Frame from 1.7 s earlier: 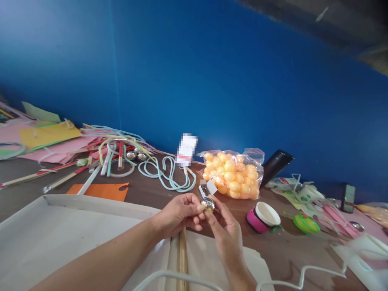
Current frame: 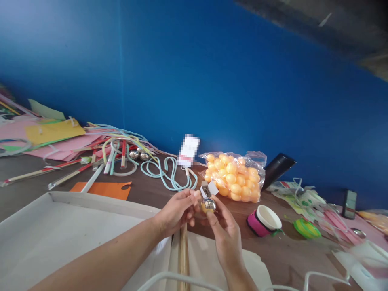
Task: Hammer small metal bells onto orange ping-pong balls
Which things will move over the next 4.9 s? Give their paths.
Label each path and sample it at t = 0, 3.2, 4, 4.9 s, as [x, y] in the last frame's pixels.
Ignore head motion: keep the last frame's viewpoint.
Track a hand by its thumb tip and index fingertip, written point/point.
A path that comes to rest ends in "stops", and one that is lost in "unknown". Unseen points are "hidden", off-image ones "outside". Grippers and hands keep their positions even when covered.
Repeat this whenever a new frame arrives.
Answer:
orange ping-pong ball with shiny metal studs: [209, 206] [185, 176] [188, 178] [188, 179]
small hammer with wooden handle: [184, 257] [209, 200] hidden [201, 203]
left hand: [200, 194]/[200, 201] [182, 176]/[184, 173] [186, 177]/[185, 175] [187, 179]/[185, 177]
right hand: [211, 211]/[212, 197] [210, 210]/[203, 199] unknown

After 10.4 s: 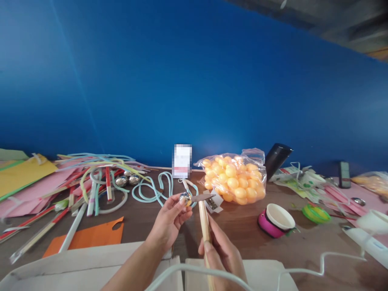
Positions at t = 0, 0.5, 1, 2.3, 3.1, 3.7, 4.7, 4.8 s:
orange ping-pong ball with shiny metal studs: [186, 200] [184, 198] [185, 200] [214, 230] [217, 227] [219, 225] [217, 227] [217, 227]
small hammer with wooden handle: [206, 230] [214, 240] [207, 266] stops
left hand: [184, 200]/[183, 198] [179, 198]/[180, 197] [179, 200]/[183, 200] [198, 219]/[197, 216] [205, 210]/[207, 212] [222, 186]/[219, 180] [213, 197]/[213, 196] [211, 196]/[213, 195]
right hand: [206, 238]/[205, 213] [217, 247]/[208, 226] unknown

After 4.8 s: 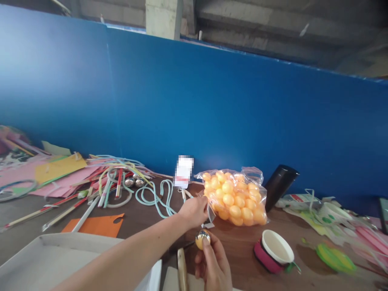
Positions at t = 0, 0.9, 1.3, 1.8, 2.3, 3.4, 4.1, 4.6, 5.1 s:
orange ping-pong ball with shiny metal studs: [202, 240] [197, 233] stops
left hand: [205, 209]/[207, 208] [188, 223]/[188, 226] [189, 223]/[184, 228] [193, 230]/[191, 235] [193, 231]/[190, 237] [191, 231]/[191, 233] stops
right hand: [206, 236]/[202, 233] [200, 236]/[203, 223] [200, 239]/[200, 225] stops

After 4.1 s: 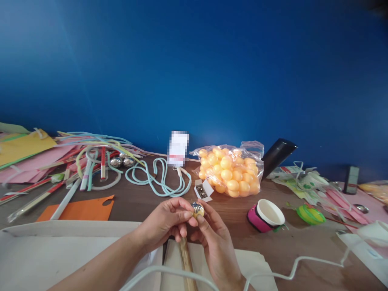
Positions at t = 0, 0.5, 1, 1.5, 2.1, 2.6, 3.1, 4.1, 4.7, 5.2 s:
left hand: [192, 211]/[190, 211] [192, 210]/[189, 210] [191, 211]/[189, 211] [191, 212]/[190, 212] [191, 212]/[189, 212] [192, 213]/[190, 214] [192, 212]/[190, 214] [193, 214]/[195, 203] stops

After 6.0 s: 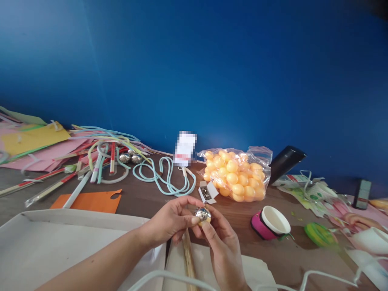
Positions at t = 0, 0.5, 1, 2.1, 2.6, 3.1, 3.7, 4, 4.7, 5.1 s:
orange ping-pong ball with shiny metal studs: [202, 217] [201, 215] [203, 219] [203, 215] [176, 183] [180, 186] [187, 198] stops
small hammer with wooden handle: [189, 260] [189, 260] [189, 260] [189, 260] [185, 240] [194, 234] [208, 226] [208, 226] [208, 224] [213, 223]
left hand: [201, 216]/[203, 208] [194, 203]/[202, 204] [201, 212]/[203, 209] [206, 225]/[206, 208] [181, 185]/[178, 179] [183, 190]/[181, 179] [187, 203]/[190, 188] stops
right hand: [207, 221]/[206, 207] [206, 218]/[201, 205] [207, 216]/[203, 208] [207, 214]/[203, 207] [188, 252]/[190, 238] unknown

